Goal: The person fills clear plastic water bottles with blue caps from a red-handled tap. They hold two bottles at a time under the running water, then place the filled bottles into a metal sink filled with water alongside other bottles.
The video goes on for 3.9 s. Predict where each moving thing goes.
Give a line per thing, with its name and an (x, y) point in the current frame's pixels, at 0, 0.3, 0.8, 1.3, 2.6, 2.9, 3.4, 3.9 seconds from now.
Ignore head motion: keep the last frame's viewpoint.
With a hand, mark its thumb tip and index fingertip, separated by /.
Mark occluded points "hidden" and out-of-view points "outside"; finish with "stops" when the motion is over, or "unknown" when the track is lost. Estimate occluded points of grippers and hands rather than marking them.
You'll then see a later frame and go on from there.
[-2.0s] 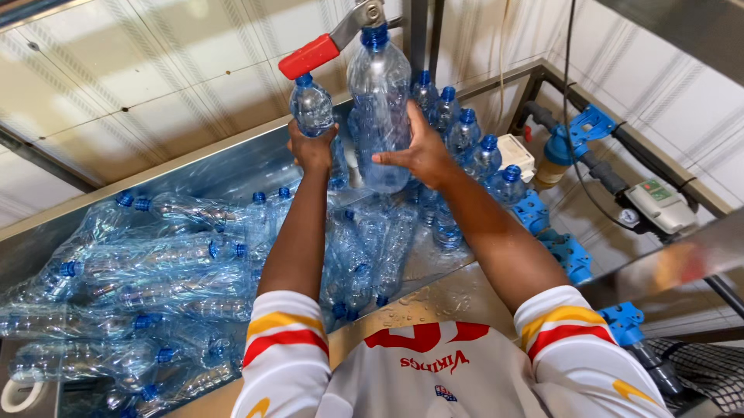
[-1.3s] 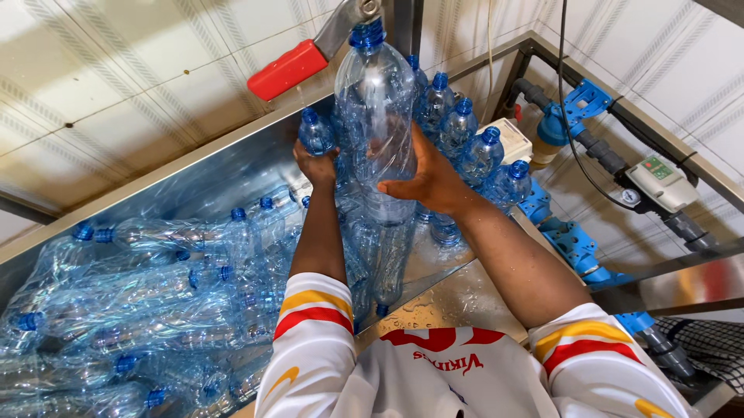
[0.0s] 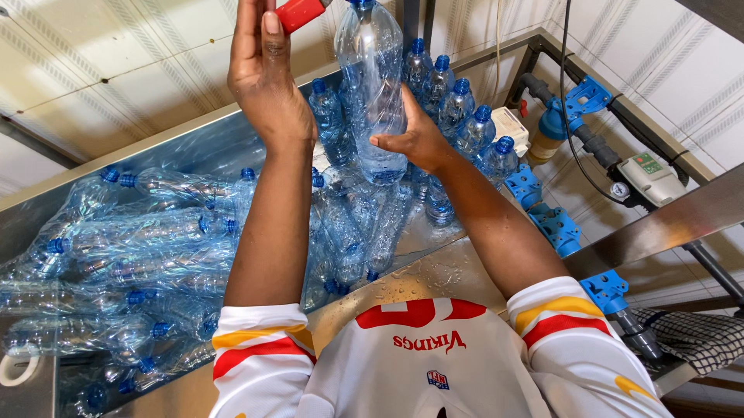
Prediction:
clear blue plastic bottle: hidden hidden hidden hidden (427, 95) (426, 85) stops
red tap handle: (300, 12) (287, 24) stops
left hand: (268, 21)/outside (229, 46)/(213, 7) (415, 98)/(334, 55) (406, 90)/(331, 54) stops
right hand: (364, 140)/(389, 77) (364, 139)/(391, 77) (427, 99)/(395, 91) (339, 193)/(338, 150) (423, 82)/(425, 69) (397, 120)/(447, 55) (393, 120)/(437, 53) (396, 125)/(434, 61)

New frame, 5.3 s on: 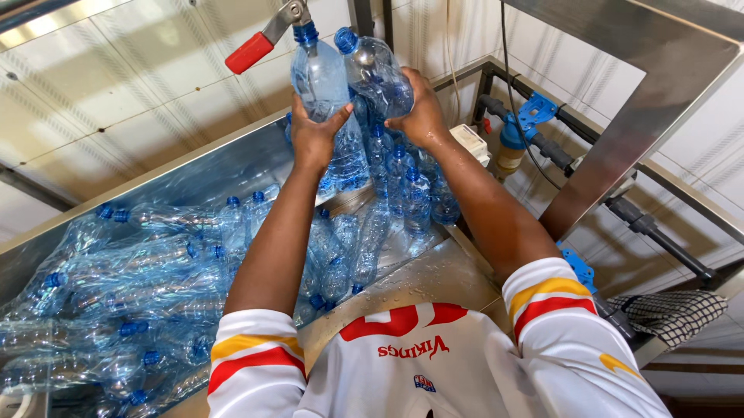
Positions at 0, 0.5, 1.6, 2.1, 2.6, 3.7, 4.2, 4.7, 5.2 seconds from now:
clear blue plastic bottle: (328, 107) (303, 128) (324, 139) (338, 161) (352, 184) stops
clear blue plastic bottle: (378, 77) (355, 87) (350, 108) (338, 112) (329, 110) (333, 112) (330, 108) (320, 93) (331, 112)
clear blue plastic bottle: (370, 242) (370, 242) (370, 242) (370, 242) (369, 236) (374, 230) (281, 176) (350, 142) (380, 126)
left hand: (356, 99)/(291, 85) (331, 137)/(280, 109) (351, 161)/(316, 141) (330, 163)/(346, 155) (370, 244)/(391, 235) (378, 257)/(393, 221) (266, 165)/(260, 127) (316, 105)/(289, 78) (360, 99)/(304, 75)
right hand: (372, 125)/(396, 54) (359, 133)/(369, 65) (343, 143)/(369, 88) (338, 159)/(347, 105) (322, 151)/(337, 98) (312, 143)/(349, 82) (322, 151)/(349, 94) (354, 160)/(338, 130) (384, 116)/(380, 109)

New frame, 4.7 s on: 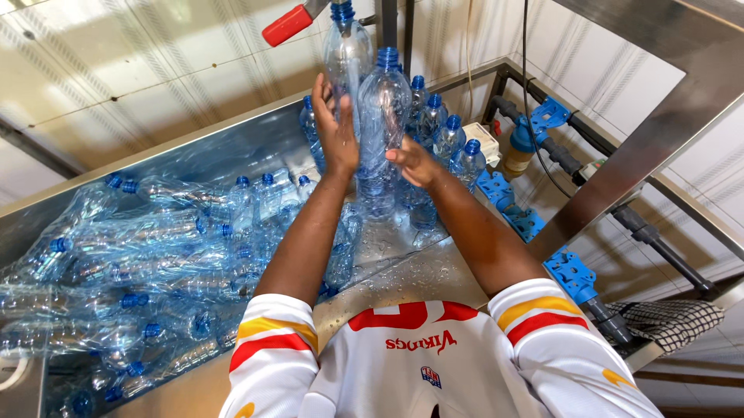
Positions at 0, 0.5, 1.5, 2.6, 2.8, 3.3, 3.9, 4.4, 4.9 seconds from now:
clear blue plastic bottle: (349, 79) (357, 100) (354, 100) (353, 97) (353, 95) (349, 89) (330, 107) (332, 106) (374, 208)
clear blue plastic bottle: (381, 130) (408, 116) (402, 111) (405, 74) (405, 69) (410, 57) (393, 69) (394, 70) (362, 85)
left hand: (348, 90)/(318, 62) (389, 89)/(331, 60) (386, 84)/(326, 56) (384, 88)/(331, 64) (383, 88)/(324, 66) (380, 87)/(334, 61) (365, 117)/(311, 92) (359, 121)/(308, 94) (373, 186)/(358, 175)
right hand: (377, 151)/(360, 119) (409, 109)/(404, 102) (394, 111)/(409, 91) (380, 118)/(420, 56) (383, 114)/(419, 54) (387, 117)/(415, 55) (385, 127)/(402, 60) (387, 128)/(406, 67) (344, 136)/(347, 92)

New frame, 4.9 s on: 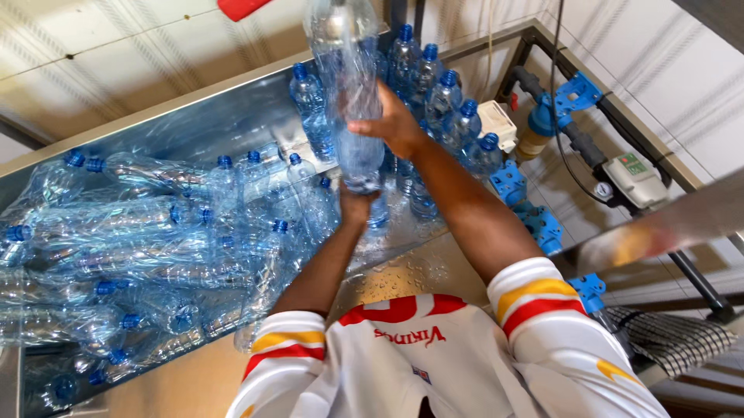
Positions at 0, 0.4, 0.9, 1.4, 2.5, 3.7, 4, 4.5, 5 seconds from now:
clear blue plastic bottle: (370, 197) (377, 181) (381, 188) stops
clear blue plastic bottle: (349, 93) (356, 83) (357, 85) (351, 75) (346, 73) (341, 78) stops
clear blue plastic bottle: (312, 195) (312, 195) (308, 196) (296, 167) (403, 141) (405, 89) stops
left hand: (369, 174)/(354, 158) (381, 159)/(378, 138) (328, 175)/(289, 159) (322, 162)/(246, 144) (396, 67)/(298, 27) (378, 69)/(322, 42) (378, 72)/(326, 45) (377, 72)/(324, 45) (378, 71)/(319, 44)
right hand: (334, 127)/(340, 67) (357, 134)/(349, 100) (387, 136)/(358, 93) (379, 98)/(364, 116) (412, 134)/(378, 122) (396, 125)/(421, 60) (393, 128)/(408, 63) stops

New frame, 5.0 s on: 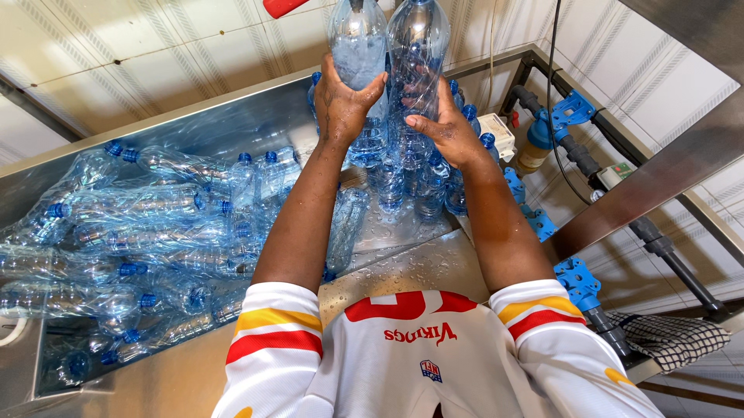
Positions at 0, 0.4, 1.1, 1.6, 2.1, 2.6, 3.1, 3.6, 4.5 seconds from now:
clear blue plastic bottle: (360, 75) (360, 74) (360, 75) (362, 69) (331, 92) (333, 78) (295, 114) (300, 118) (298, 125)
clear blue plastic bottle: (416, 79) (416, 81) (416, 80) (423, 60) (394, 53) (400, 64) (370, 85) (376, 93) (377, 110)
left hand: (393, 68)/(344, 46) (393, 68)/(346, 45) (392, 70)/(346, 52) (393, 70)/(348, 57) (362, 100)/(306, 72) (360, 98)/(303, 68) (308, 114)/(277, 105) (307, 119)/(266, 111) (315, 280)/(268, 260)
right hand: (403, 119)/(418, 67) (403, 118)/(418, 67) (403, 119)/(417, 68) (403, 104)/(438, 50) (388, 99)/(417, 39) (393, 108)/(423, 50) (355, 128)/(379, 80) (358, 147)/(394, 87) (358, 142)/(376, 101)

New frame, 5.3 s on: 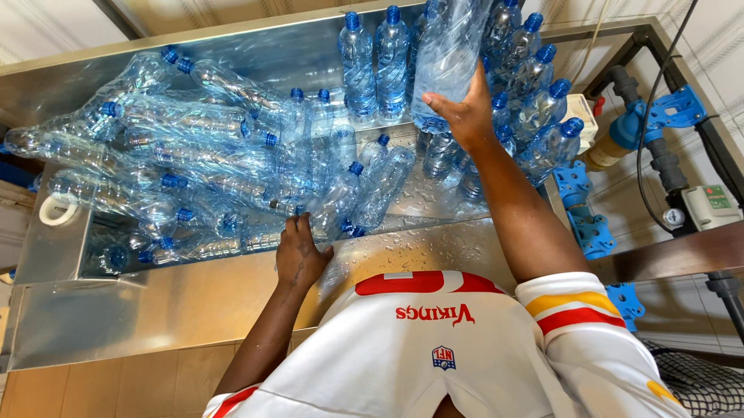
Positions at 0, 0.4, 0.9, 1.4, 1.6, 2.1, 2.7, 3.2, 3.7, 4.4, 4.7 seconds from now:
clear blue plastic bottle: (449, 56) (452, 49) (453, 29) (448, 28) (450, 26) (447, 25) (447, 24) (446, 23) (447, 24) (450, 15) (440, 23)
clear blue plastic bottle: (330, 211) (380, 88) (525, 46) (539, 40) (549, 20) (523, 20) (518, 23) (521, 22) (520, 22) (528, 1) outside
left hand: (336, 252)/(310, 215) (378, 182)/(350, 121) (474, 102)/(422, 31) (501, 19)/outside (498, 19)/outside (498, 17)/outside (493, 17)/outside (491, 18)/outside (490, 19)/outside (490, 21)/outside (484, 31)/outside
right hand: (417, 92)/(457, 38) (429, 92)/(461, 37) (518, 117)/(474, 38) (511, 83)/(505, 57) (495, 68)/(570, 24) (465, 89)/(517, 32) (471, 81)/(525, 23) (471, 78)/(522, 24) (492, 62)/(528, 19) (486, 64)/outside (494, 59)/outside

